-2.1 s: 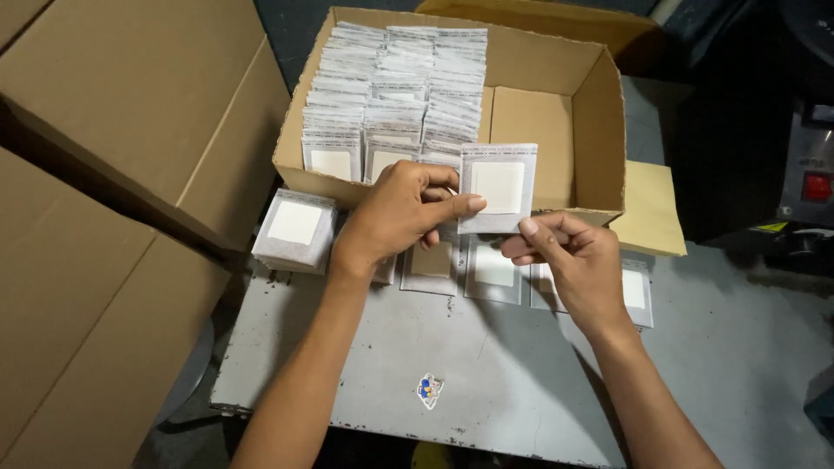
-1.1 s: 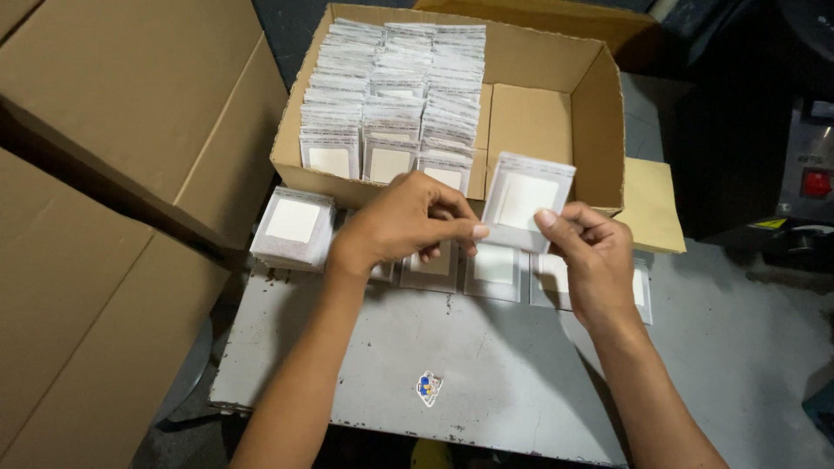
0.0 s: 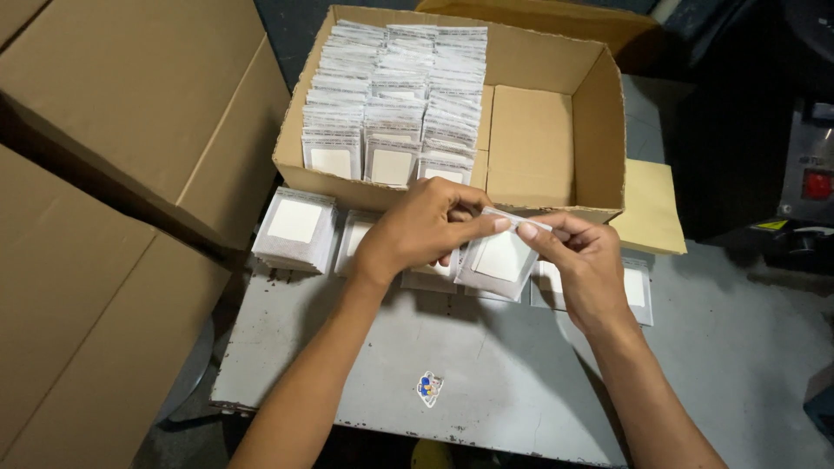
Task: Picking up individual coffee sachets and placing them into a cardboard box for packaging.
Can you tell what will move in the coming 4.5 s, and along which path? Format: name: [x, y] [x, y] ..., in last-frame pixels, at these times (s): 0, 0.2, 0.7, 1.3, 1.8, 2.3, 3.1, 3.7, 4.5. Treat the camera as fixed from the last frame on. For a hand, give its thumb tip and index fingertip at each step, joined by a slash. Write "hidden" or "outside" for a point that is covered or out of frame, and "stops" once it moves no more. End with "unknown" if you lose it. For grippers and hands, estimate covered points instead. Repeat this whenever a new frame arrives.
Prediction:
clear sachet with white label (first): [502, 255] [498, 247] [511, 229] [517, 218] [533, 245] [522, 232] [509, 199] [502, 200] [505, 217]
left hand: [494, 222]/[492, 229] [487, 209]/[491, 220] [488, 176]/[475, 219] [503, 207]/[494, 208] [529, 234]/[513, 208] [518, 246]/[505, 234] [489, 242]/[484, 199] [472, 242]/[479, 200] [479, 254]/[486, 210]
right hand: [518, 226]/[518, 224] [533, 215]/[525, 218] [528, 232]/[532, 219] [539, 234]/[526, 216] [533, 240]/[521, 222] [505, 236]/[519, 224] [518, 230]/[526, 207] [508, 241]/[514, 198] [524, 224]/[519, 225]

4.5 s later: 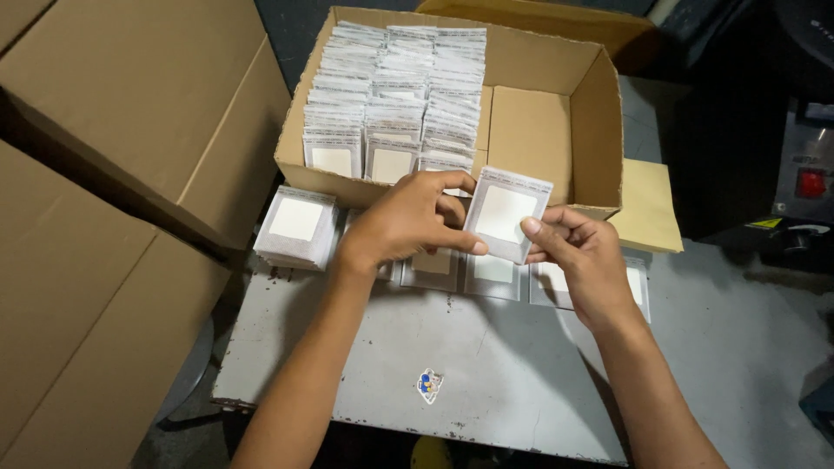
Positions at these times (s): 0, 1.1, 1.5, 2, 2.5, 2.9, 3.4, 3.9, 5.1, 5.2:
clear sachet with white label (first): [506, 215] [508, 208] [506, 202] [506, 215] [503, 211] [431, 253] [371, 243] [362, 247] stops
left hand: [479, 251]/[486, 208] [485, 250]/[479, 231] [466, 234]/[475, 221] [478, 219]/[475, 229] [417, 193]/[422, 185] [332, 294]/[332, 267] [341, 309]/[326, 259] stops
right hand: [523, 222]/[519, 223] [512, 242]/[525, 205] [530, 221]/[528, 213] [531, 227]/[538, 201] [524, 234]/[547, 185] [448, 274]/[464, 234] [381, 261]/[393, 235] [375, 267]/[391, 243] [357, 297]/[360, 254] [352, 302]/[343, 264]

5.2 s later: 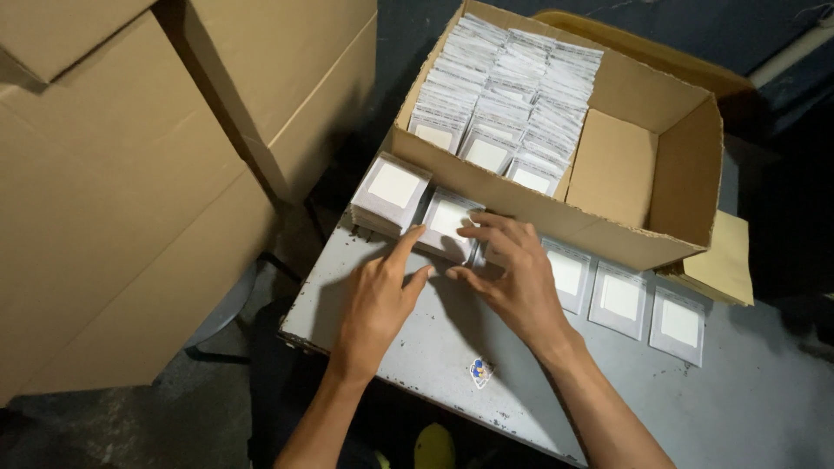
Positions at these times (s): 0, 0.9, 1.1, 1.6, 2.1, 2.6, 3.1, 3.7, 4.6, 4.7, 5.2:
clear sachet with white label (first): [450, 223] [450, 222] [451, 222] [468, 222] stops
clear sachet with white label (second): [530, 180] [530, 180] [530, 180] [530, 180] [530, 180] [530, 180] [530, 180] [536, 183] [608, 161] [609, 184] [585, 251]
left hand: [426, 274]/[421, 232] [422, 262]/[425, 237] [427, 260]/[433, 244] [430, 222]/[413, 187] [443, 213]/[423, 177] [503, 132]/[516, 125] [519, 149]/[515, 163] [533, 150]/[533, 155] [635, 134]/[632, 122] [658, 138]/[650, 128] [616, 213]/[613, 218]
right hand: [449, 271]/[454, 233] [456, 261]/[451, 246] [454, 263]/[453, 246] [481, 251]/[481, 241] [489, 255]/[486, 242] [589, 205]/[596, 185] [577, 198]/[569, 180] [582, 196]/[582, 174] [651, 149]/[658, 129] [649, 169]/[652, 154] [618, 235]/[618, 235]

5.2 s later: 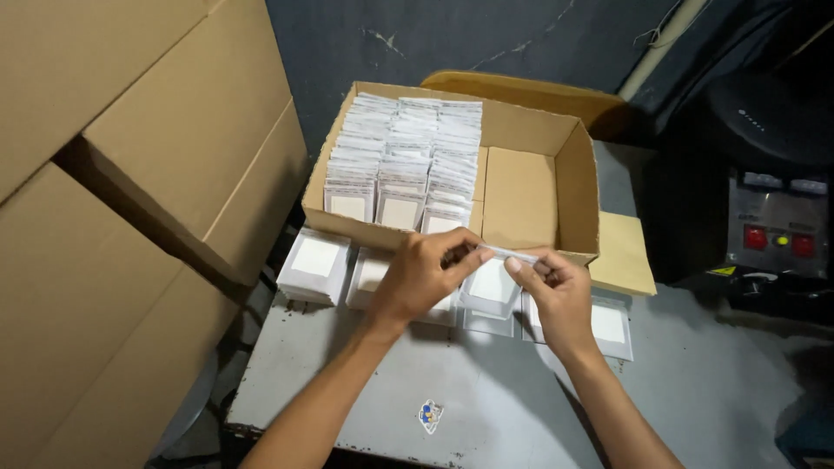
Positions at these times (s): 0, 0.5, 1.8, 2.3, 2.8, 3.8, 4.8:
clear sachet with white label (second): [494, 280] [486, 283] [525, 251] [520, 251] [514, 263] [510, 278] [493, 283]
left hand: [485, 251]/[486, 255] [484, 254]/[481, 261] [512, 269]/[487, 269] [506, 268]/[481, 274] [490, 247]/[474, 263] [496, 259]/[491, 266] [487, 280]/[476, 269]
right hand: [509, 263]/[511, 263] [516, 261]/[509, 264] [503, 279]/[512, 267] [500, 281]/[511, 259] [504, 278]/[507, 272] [513, 268]/[509, 269] [498, 286]/[505, 269]

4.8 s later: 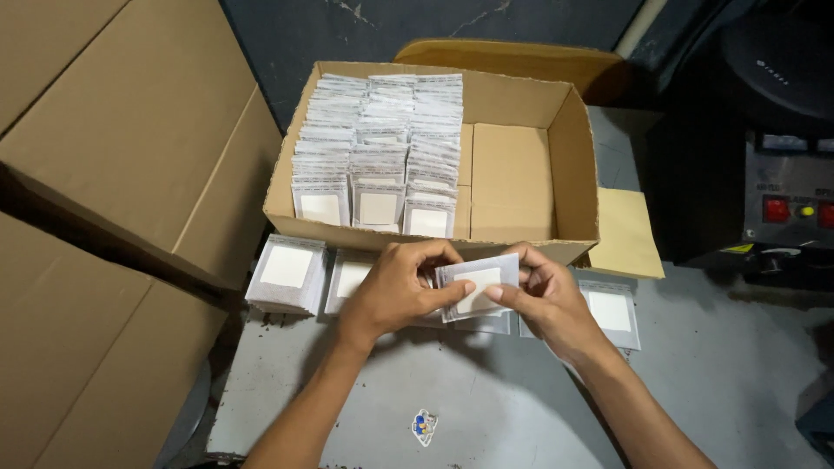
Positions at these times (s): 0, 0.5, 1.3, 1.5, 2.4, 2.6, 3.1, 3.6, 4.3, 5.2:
clear sachet with white label (second): [478, 288] [485, 289] [482, 269] [485, 276] [489, 253] [484, 258] [464, 295] [462, 298] [475, 289] [488, 267]
left hand: [471, 287]/[459, 274] [477, 280]/[465, 273] [470, 271]/[449, 278] [472, 267]/[454, 277] [473, 285]/[456, 293] [465, 286]/[450, 291] [462, 279]/[454, 274] [455, 259]/[459, 268] [468, 295]/[459, 287] [466, 267]/[459, 276]
right hand: [485, 289]/[493, 268] [489, 287]/[491, 278] [489, 284]/[493, 278] [487, 284]/[491, 280] [481, 288]/[491, 250] [476, 295]/[481, 251] [486, 285]/[478, 269] [485, 273]/[475, 274] [480, 293]/[487, 277] [478, 297]/[483, 270]

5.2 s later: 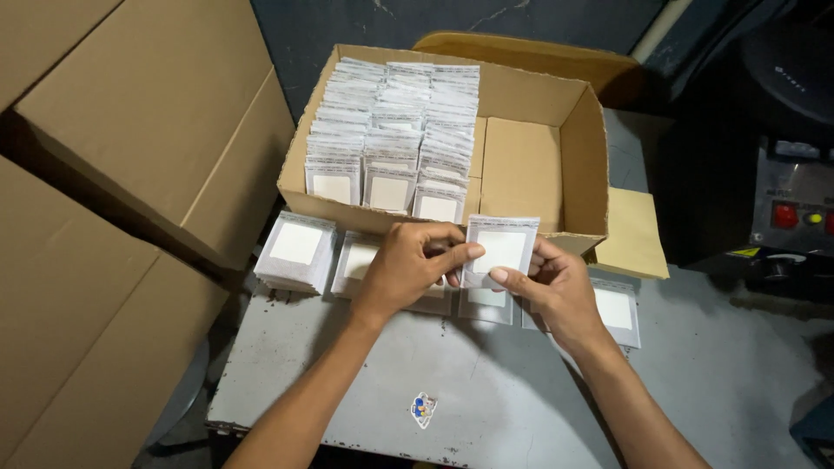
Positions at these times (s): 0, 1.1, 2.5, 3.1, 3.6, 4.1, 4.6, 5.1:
clear sachet with white label (second): [500, 253] [499, 274] [476, 255] [483, 253] [480, 255] [473, 270] [485, 255] [486, 244]
left hand: [479, 251]/[471, 260] [491, 266]/[490, 224] [479, 257]/[465, 226] [472, 267]/[473, 239] [462, 290]/[467, 251] [456, 251]/[441, 268] [468, 290]/[471, 261] [454, 279]/[460, 252]
right hand: [489, 282]/[494, 257] [542, 247]/[528, 231] [474, 286]/[473, 283] [489, 269]/[487, 266] [474, 283]/[483, 254] [495, 263]/[487, 274] [488, 263]/[486, 250] [484, 273]/[488, 244]

